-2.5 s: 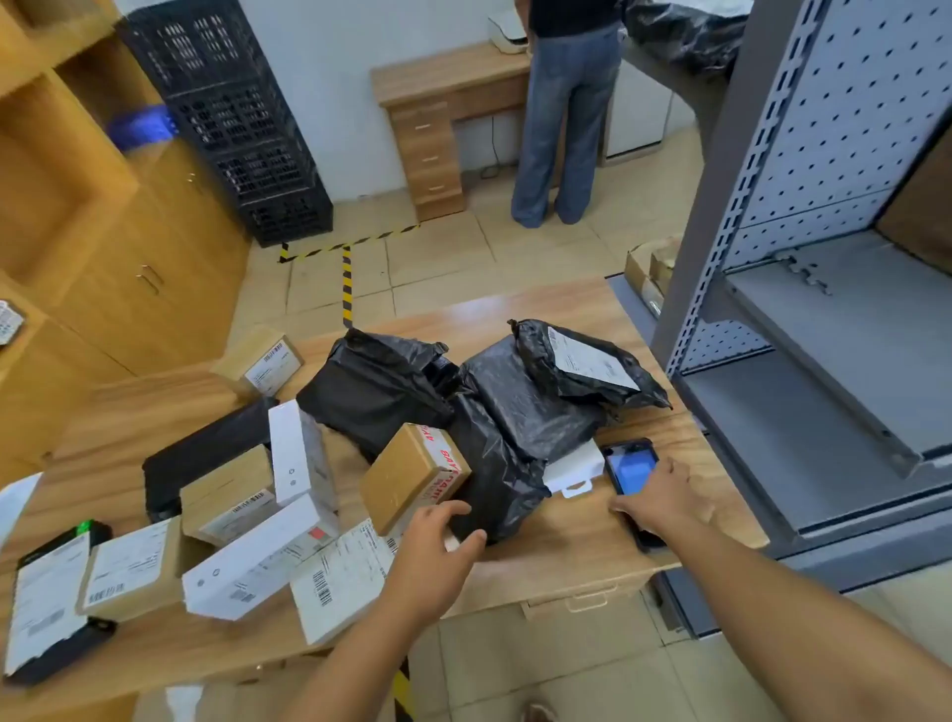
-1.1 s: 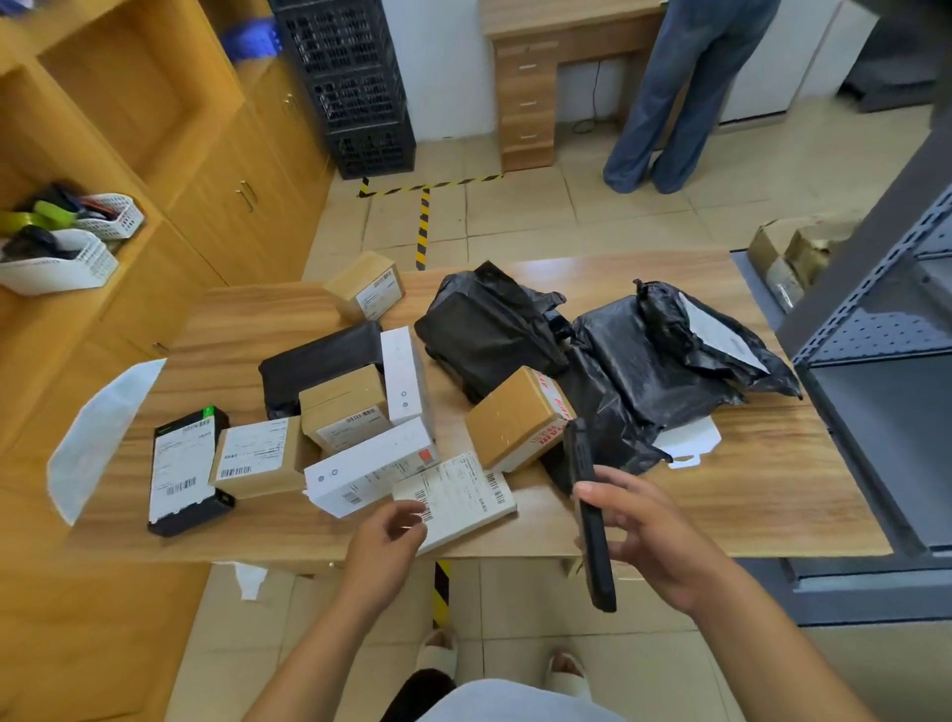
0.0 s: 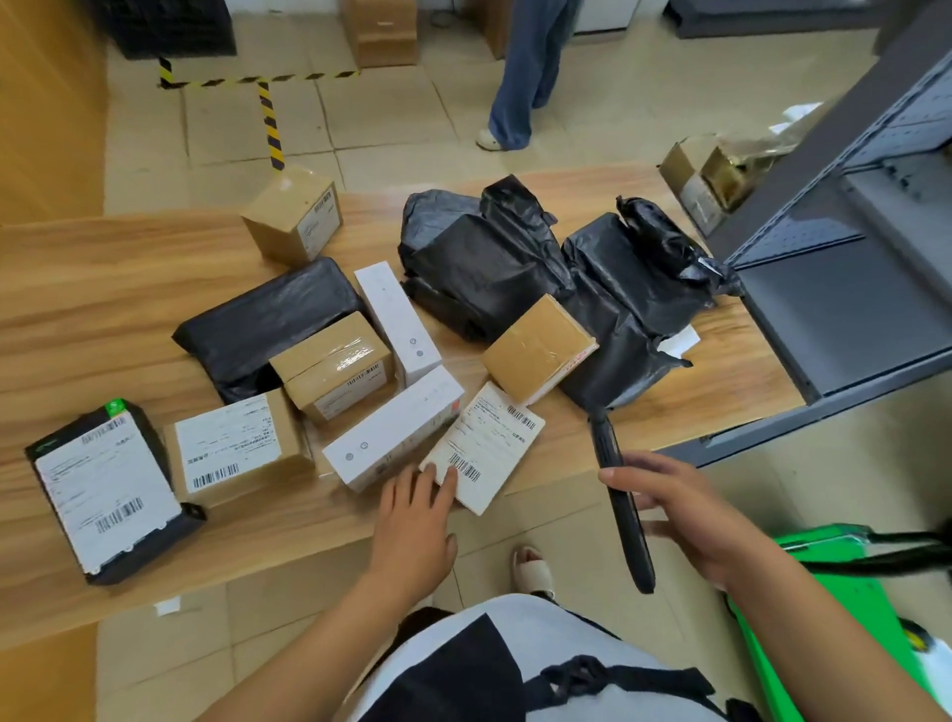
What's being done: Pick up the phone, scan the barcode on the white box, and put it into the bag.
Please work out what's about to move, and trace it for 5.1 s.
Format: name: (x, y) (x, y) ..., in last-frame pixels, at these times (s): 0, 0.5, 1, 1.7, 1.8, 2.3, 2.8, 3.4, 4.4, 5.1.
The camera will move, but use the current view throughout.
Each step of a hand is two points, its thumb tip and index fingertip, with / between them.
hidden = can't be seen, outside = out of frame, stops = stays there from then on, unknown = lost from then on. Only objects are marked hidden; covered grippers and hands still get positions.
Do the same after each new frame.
black handheld scanner phone: (622, 502) (622, 546) (646, 618) (630, 633) (635, 638) (639, 605) (498, 476) (268, 437) outside outside
flat white box with shipping label: (485, 447) (491, 464) (503, 483) (506, 486) (508, 488) (495, 494) (336, 420) (75, 493) outside hidden
left hand: (450, 559)/(445, 488) (469, 488)/(457, 451) (467, 505)/(484, 470) (468, 515)/(475, 485) (470, 520)/(470, 484) (450, 530)/(455, 487) (297, 484)/(277, 437) (59, 577)/(22, 556) outside outside
right hand: (602, 482)/(589, 469) (594, 520)/(590, 510) (590, 598)/(607, 591) (575, 624)/(612, 611) (579, 632)/(613, 615) (613, 596)/(599, 564) (494, 454)/(473, 451) (243, 423)/(230, 424) outside outside

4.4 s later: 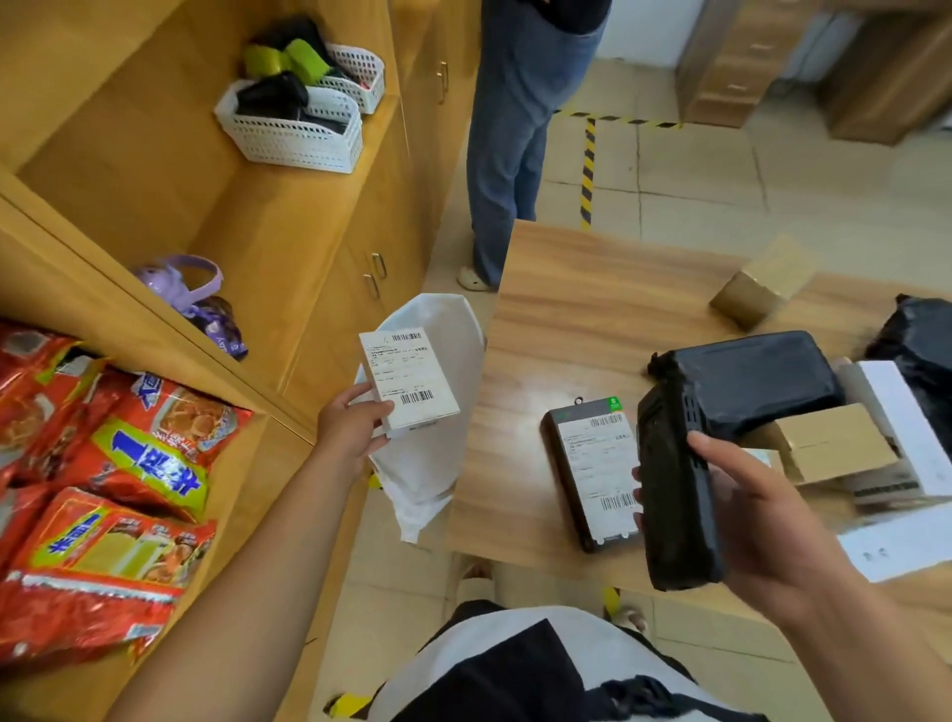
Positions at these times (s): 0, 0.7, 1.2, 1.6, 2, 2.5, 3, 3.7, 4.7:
black handheld scanner phone: (677, 484) (764, 510) (892, 563) outside (951, 600) (861, 583) (770, 642) (783, 695) (712, 646)
flat white box with shipping label: (409, 378) hidden hidden hidden hidden hidden (422, 464) stops
black box with white label and green corner: (598, 472) (598, 472) (609, 474) (606, 473) (559, 497) (563, 499) (565, 497) (566, 497) (517, 495)
left hand: (392, 404)/(374, 384) (471, 438)/(474, 423) (637, 472)/(583, 427) (662, 463)/(587, 407) (615, 496)/(544, 437) (547, 484)/(545, 451) (535, 474)/(531, 430) (536, 470)/(535, 423) (531, 461)/(539, 407)
right hand: (684, 442)/(630, 460) (780, 464)/(710, 473) (924, 523)/(821, 518) outside/(892, 562) (951, 576)/(896, 568) (862, 572)/(791, 535) (697, 644)/(719, 586) (697, 679)/(748, 638) (660, 602)/(696, 575)

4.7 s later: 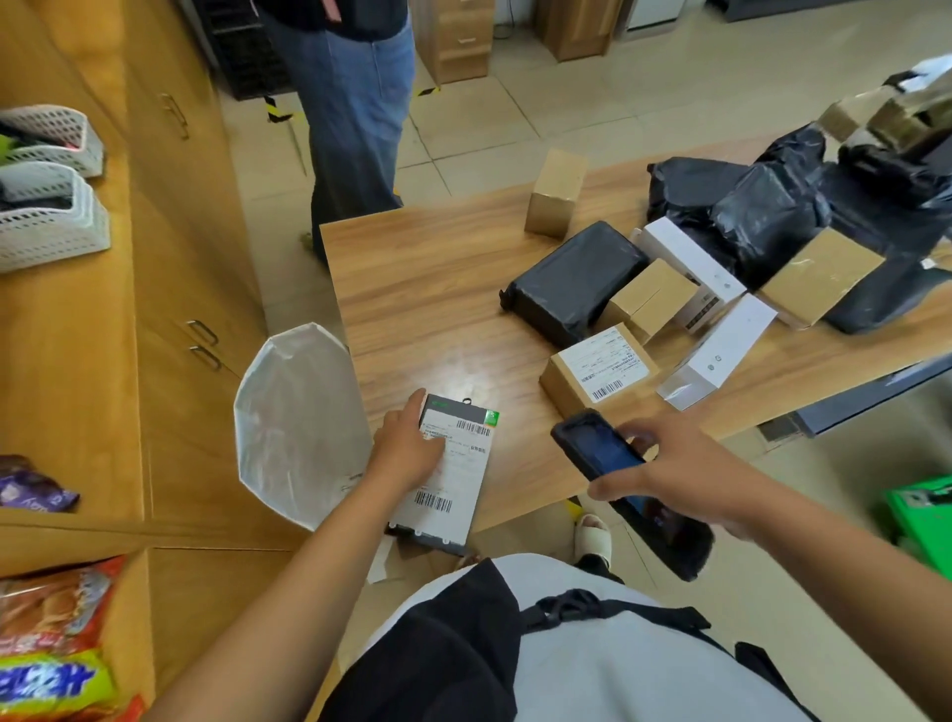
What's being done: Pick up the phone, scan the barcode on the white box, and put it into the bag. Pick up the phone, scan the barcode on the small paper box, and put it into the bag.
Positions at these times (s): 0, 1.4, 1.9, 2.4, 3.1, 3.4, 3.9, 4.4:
black handheld scanner phone: (632, 494) (567, 469) (659, 476) (782, 425) (814, 397) (790, 390) (805, 390) (846, 381)
black box with white label and green corner: (445, 473) (267, 409) hidden hidden hidden hidden hidden hidden
small cardboard box with label: (599, 372) (599, 372) (599, 372) (609, 365) (585, 385) (563, 430) (582, 421) (580, 399)
left hand: (440, 436)/(424, 386) (313, 429)/(242, 399) (441, 398)/(441, 387) (618, 396)/(599, 334) (617, 397)/(593, 338) (563, 425)/(535, 425) (596, 460)/(576, 386) (614, 418)/(572, 373)
right hand: (582, 486)/(599, 449) (537, 479)/(567, 399) (644, 475)/(654, 411) (759, 407)/(778, 371) (795, 394)/(796, 352) (776, 384)/(754, 344) (797, 388)/(775, 338) (830, 378)/(827, 335)

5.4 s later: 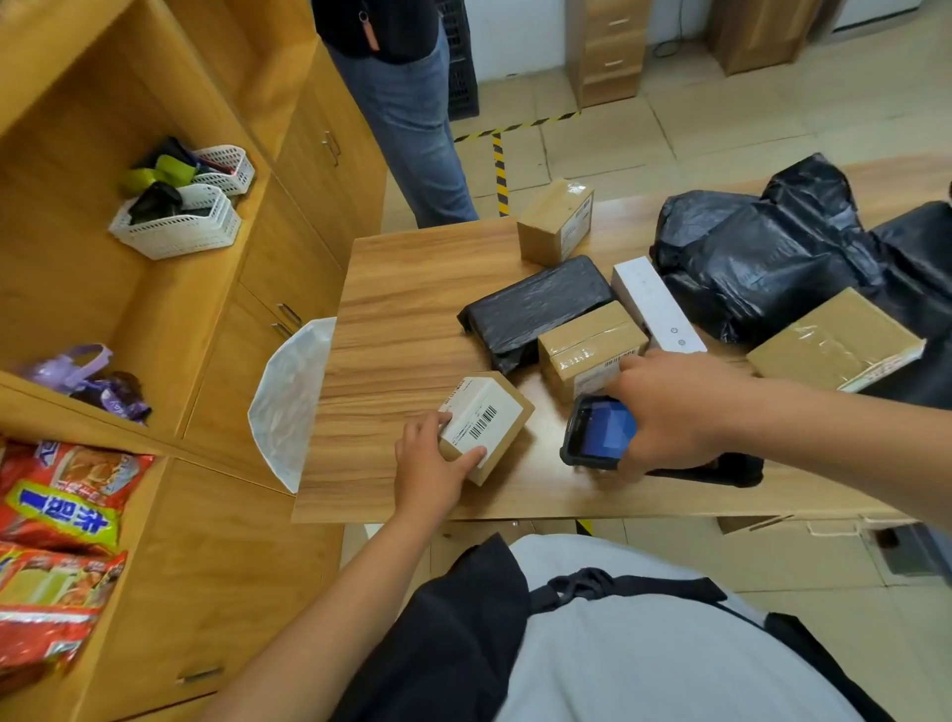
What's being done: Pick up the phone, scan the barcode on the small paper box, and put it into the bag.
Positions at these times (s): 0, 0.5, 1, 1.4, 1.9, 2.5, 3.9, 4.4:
black handheld scanner phone: (660, 447) (674, 453) (575, 442) (393, 396) (321, 395) (364, 436) (757, 489) (705, 447)
small cardboard box with label: (485, 426) (486, 425) (455, 423) (299, 389) (212, 345) hidden hidden hidden
white box with red corner and hang tab: (667, 406) (667, 406) (667, 406) (667, 406) (667, 406) (667, 406) (650, 405) (586, 425)
left hand: (481, 448)/(451, 417) (484, 449)/(452, 412) (463, 455)/(435, 414) (321, 421)/(296, 395) (237, 369)/(218, 365) (290, 408)/(296, 398) (610, 448)/(610, 398) (529, 453)/(526, 423)
right hand: (605, 472)/(609, 413) (613, 478)/(622, 423) (523, 455)/(546, 414) (350, 402)/(388, 376) (294, 383)/(330, 349) (345, 411)/(384, 393) (743, 448)/(763, 445) (680, 412)/(694, 399)

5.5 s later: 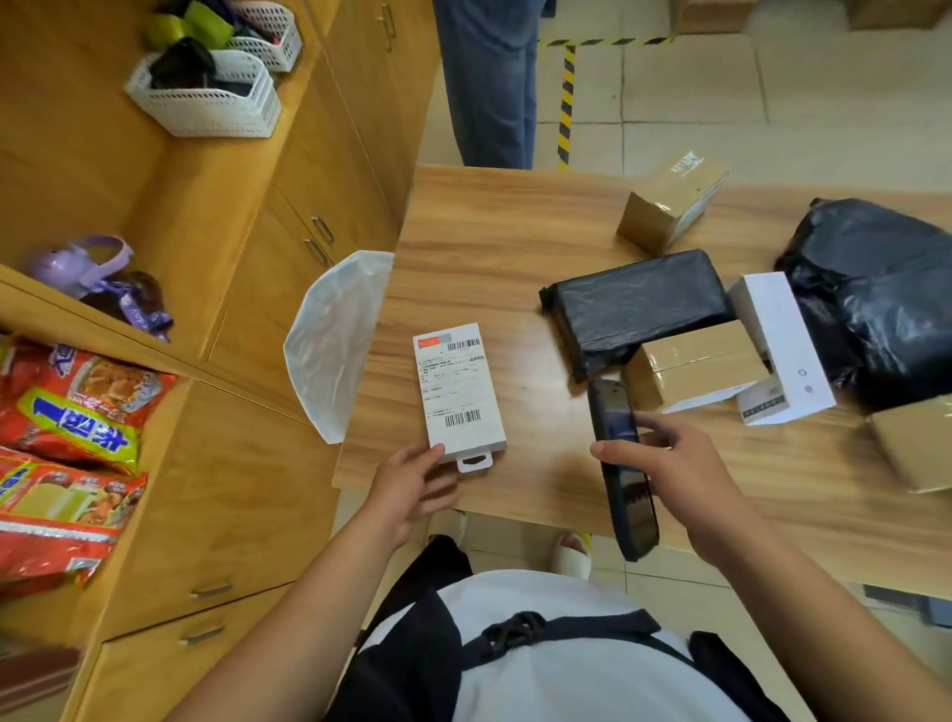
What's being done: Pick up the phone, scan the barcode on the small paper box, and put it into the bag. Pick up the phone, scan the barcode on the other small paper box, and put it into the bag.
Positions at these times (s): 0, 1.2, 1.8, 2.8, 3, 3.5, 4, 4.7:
black handheld scanner phone: (622, 467) (557, 482) (533, 545) (418, 435) (418, 424) (426, 443) (531, 496) (838, 588)
white box with red corner and hang tab: (458, 392) (446, 385) (437, 386) (373, 386) (323, 358) (289, 289) (333, 358) hidden
left hand: (445, 450)/(439, 448) (448, 374)/(455, 340) (443, 370)/(458, 337) (380, 444)/(386, 368) (337, 412)/(330, 346) (316, 329)/(292, 284) (427, 386)/(438, 379) (689, 407)/(694, 339)
right hand: (591, 443)/(606, 417) (475, 491)/(546, 460) (446, 532)/(528, 516) (381, 403)/(456, 368) (387, 393)/(453, 354) (369, 413)/(480, 380) (500, 463)/(567, 442) (827, 547)/(864, 529)

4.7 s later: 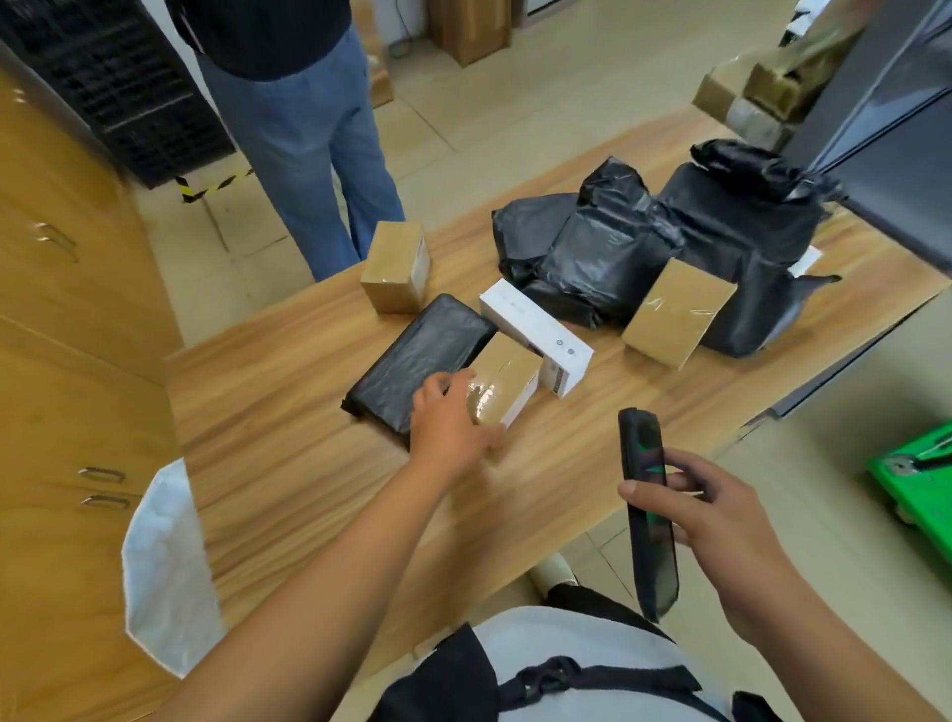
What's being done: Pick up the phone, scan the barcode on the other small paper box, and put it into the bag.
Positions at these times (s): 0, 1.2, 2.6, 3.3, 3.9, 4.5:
black handheld scanner phone: (647, 512) (582, 463) (606, 487) (647, 500) (616, 512) (426, 573)
small taped cardboard box with label: (500, 381) (426, 523) (409, 514) (439, 483) (414, 484) (203, 564)
left hand: (503, 426)/(472, 371) (427, 567)/(396, 550) (415, 552)/(375, 524) (440, 531)/(404, 489) (409, 534)/(381, 491) (198, 614)/(156, 590)
right hand: (622, 489)/(635, 454) (553, 453)/(556, 417) (570, 482)/(575, 440) (618, 533)/(596, 473) (580, 538)/(574, 486) (389, 598)/(390, 515)

